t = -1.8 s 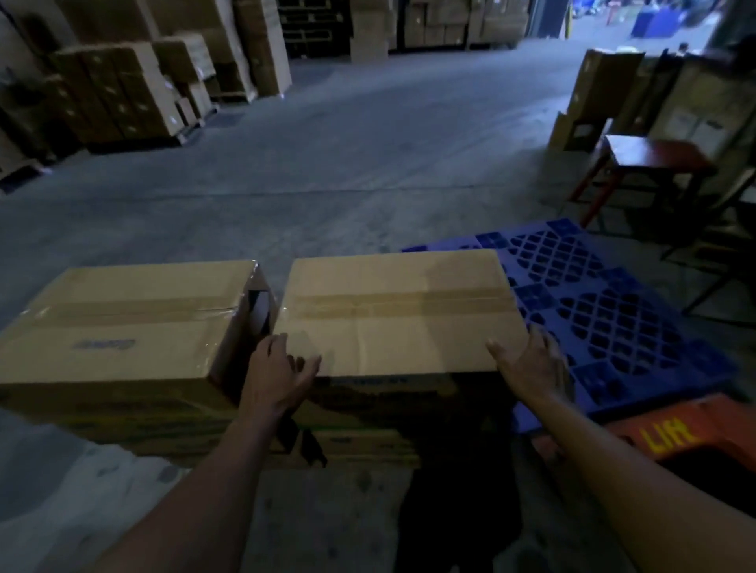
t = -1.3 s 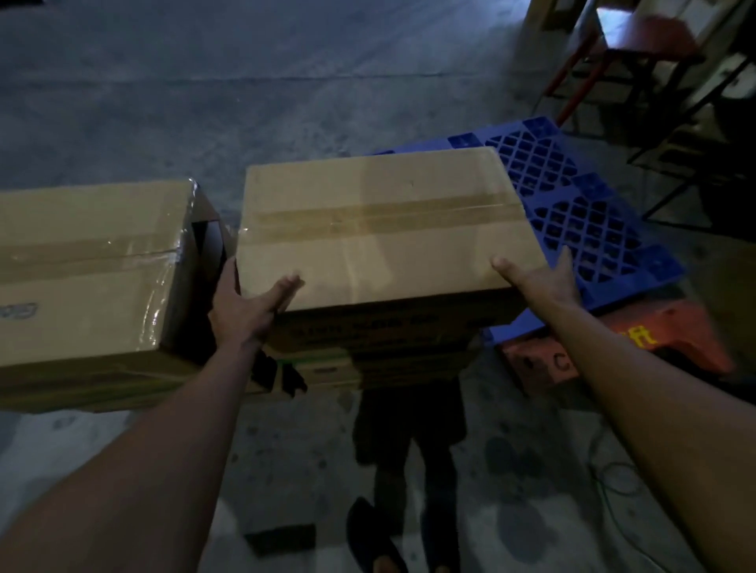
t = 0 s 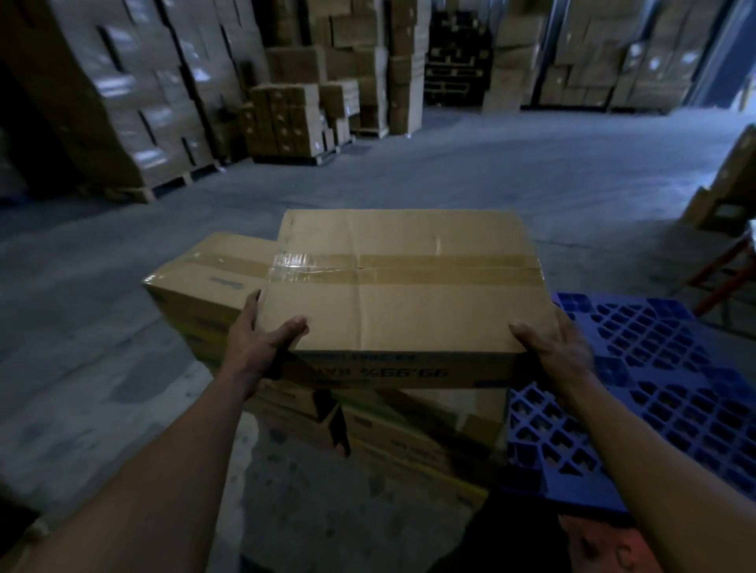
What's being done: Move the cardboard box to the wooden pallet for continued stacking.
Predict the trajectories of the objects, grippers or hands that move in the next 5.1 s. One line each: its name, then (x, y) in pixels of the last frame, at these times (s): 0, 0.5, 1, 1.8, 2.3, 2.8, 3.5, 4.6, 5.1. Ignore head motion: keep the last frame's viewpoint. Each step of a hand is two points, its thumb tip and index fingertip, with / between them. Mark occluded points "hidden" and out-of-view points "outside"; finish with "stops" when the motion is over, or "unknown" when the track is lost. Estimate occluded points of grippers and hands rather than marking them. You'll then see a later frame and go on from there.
plain taped cardboard box: (404, 289) (105, 456) outside hidden outside outside outside stops
left hand: (306, 314)/(275, 289) outside unknown
right hand: (509, 319)/(535, 307) (295, 466)/(353, 394) outside unknown

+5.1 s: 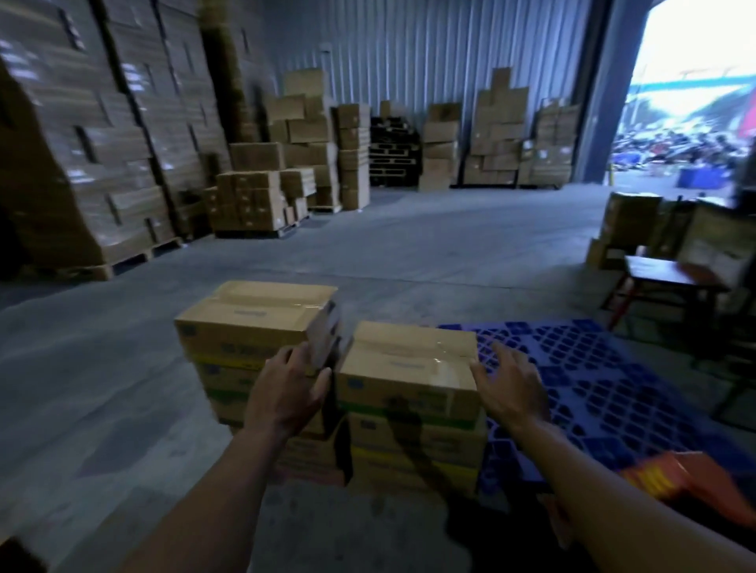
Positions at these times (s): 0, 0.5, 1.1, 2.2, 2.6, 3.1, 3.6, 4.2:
Glodway cardboard box with green stripe: (410, 372) (410, 372) (414, 363) (408, 371) (295, 406) (35, 549) outside outside
left hand: (327, 373)/(308, 349) (371, 360)/(356, 348) (365, 362)/(345, 352) (351, 394)/(321, 382) (211, 490)/(153, 483) outside outside outside
right hand: (474, 359)/(494, 344) (467, 370)/(489, 369) (457, 373)/(492, 370) (484, 363)/(493, 351) (384, 374)/(386, 359) (146, 477)/(174, 441) outside/(57, 549) outside/(62, 570)

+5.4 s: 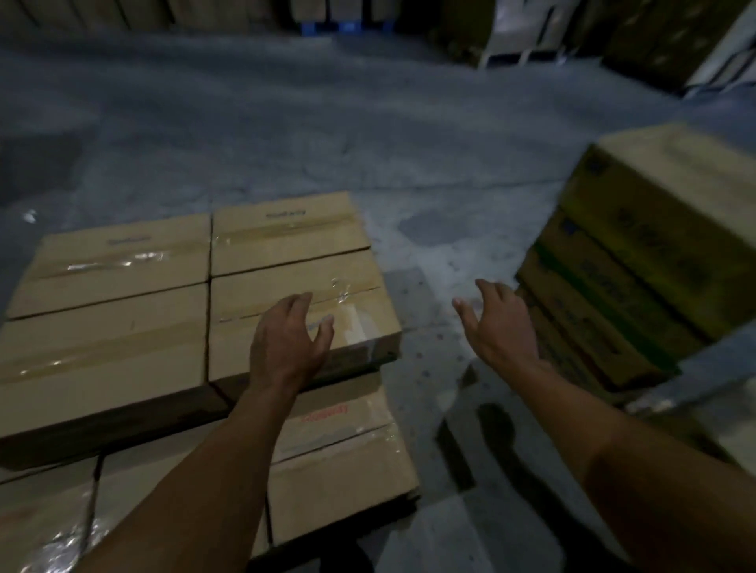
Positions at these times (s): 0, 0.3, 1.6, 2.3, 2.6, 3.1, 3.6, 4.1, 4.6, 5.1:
Glodway cardboard box: (715, 423) (715, 423) (715, 423) (706, 498) (745, 502) outside (707, 433) (305, 480) (22, 566) (67, 529)
left hand: (329, 317)/(308, 299) (635, 350)/(564, 294) outside outside/(710, 414) outside outside outside/(638, 461) outside outside outside
right hand: (460, 299)/(480, 282) outside outside outside outside outside unknown

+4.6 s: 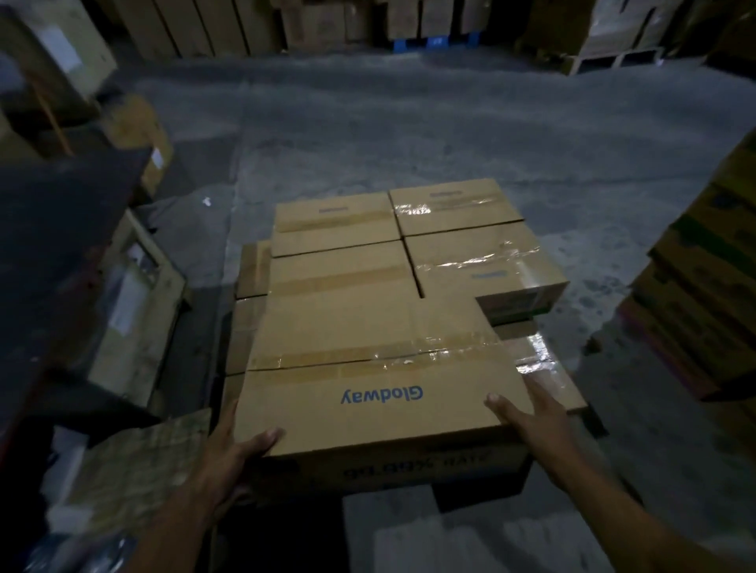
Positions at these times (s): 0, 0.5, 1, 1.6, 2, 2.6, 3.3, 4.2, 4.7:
Glodway cardboard box: (378, 380) (353, 380) stops
left hand: (288, 431)/(268, 399) (280, 434)/(262, 407) (288, 431)/(260, 410) (291, 415)/(266, 389) (375, 273)/(357, 250) outside outside outside outside
right hand: (488, 401)/(497, 384) (425, 392)/(443, 377) (420, 401)/(438, 384) (426, 385)/(448, 367) (580, 294)/(612, 283) outside outside outside outside

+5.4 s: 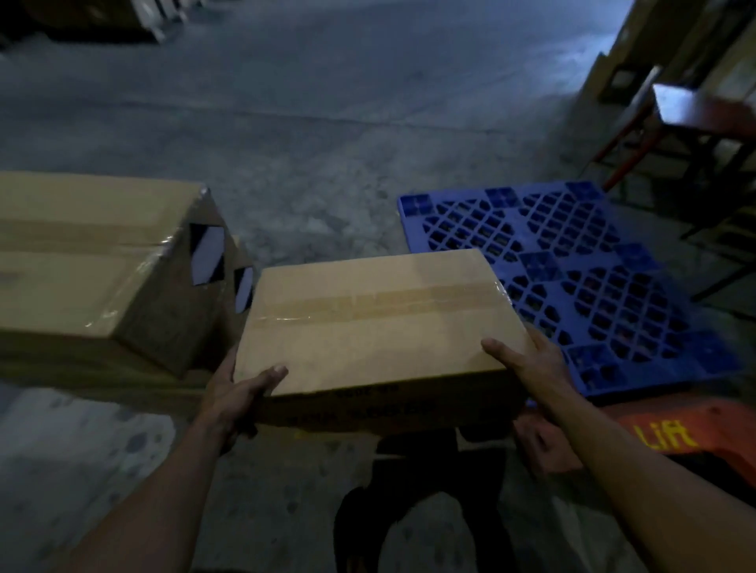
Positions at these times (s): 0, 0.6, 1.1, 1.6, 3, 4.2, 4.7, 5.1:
plain-topped cardboard box with yellow stripe: (380, 331) (231, 538) outside outside outside stops
Glodway cardboard box with yellow stripe: (100, 266) (100, 266) (100, 266) (100, 266) (100, 266) (100, 266) (100, 266) (171, 275)
right hand: (487, 338)/(505, 327) outside outside outside outside (54, 322)/(138, 289) (74, 229)/(140, 218) (74, 279)/(169, 278)

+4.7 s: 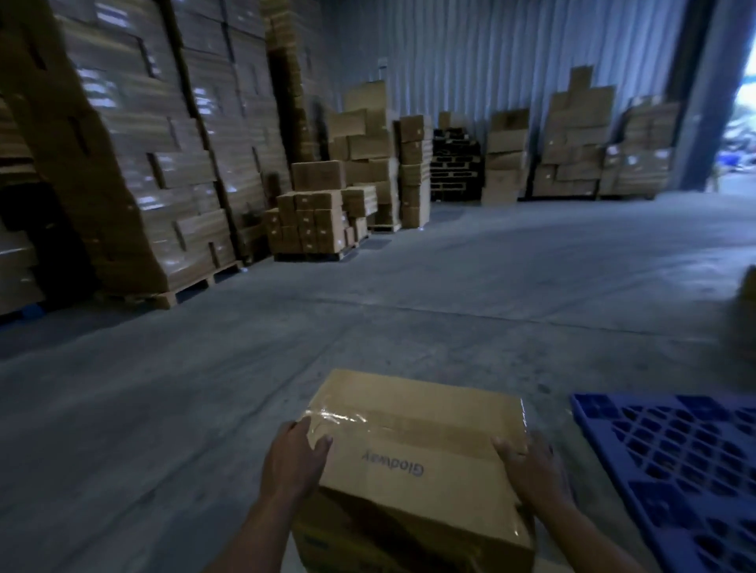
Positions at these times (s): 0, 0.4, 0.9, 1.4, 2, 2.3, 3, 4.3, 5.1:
Glodway cardboard box with yellow stripe: (416, 455) (398, 441) (396, 431) (388, 358) (286, 383) outside hidden hidden hidden
left hand: (330, 429)/(311, 413) (318, 453)/(298, 450) (320, 429)/(306, 425) (311, 375)/(299, 378) (121, 485)/(72, 498) unknown
right hand: (494, 440)/(521, 432) (474, 479)/(534, 489) (471, 456)/(509, 487) (466, 365)/(500, 370) (398, 363)/(397, 344) (267, 488)/(269, 454) unknown

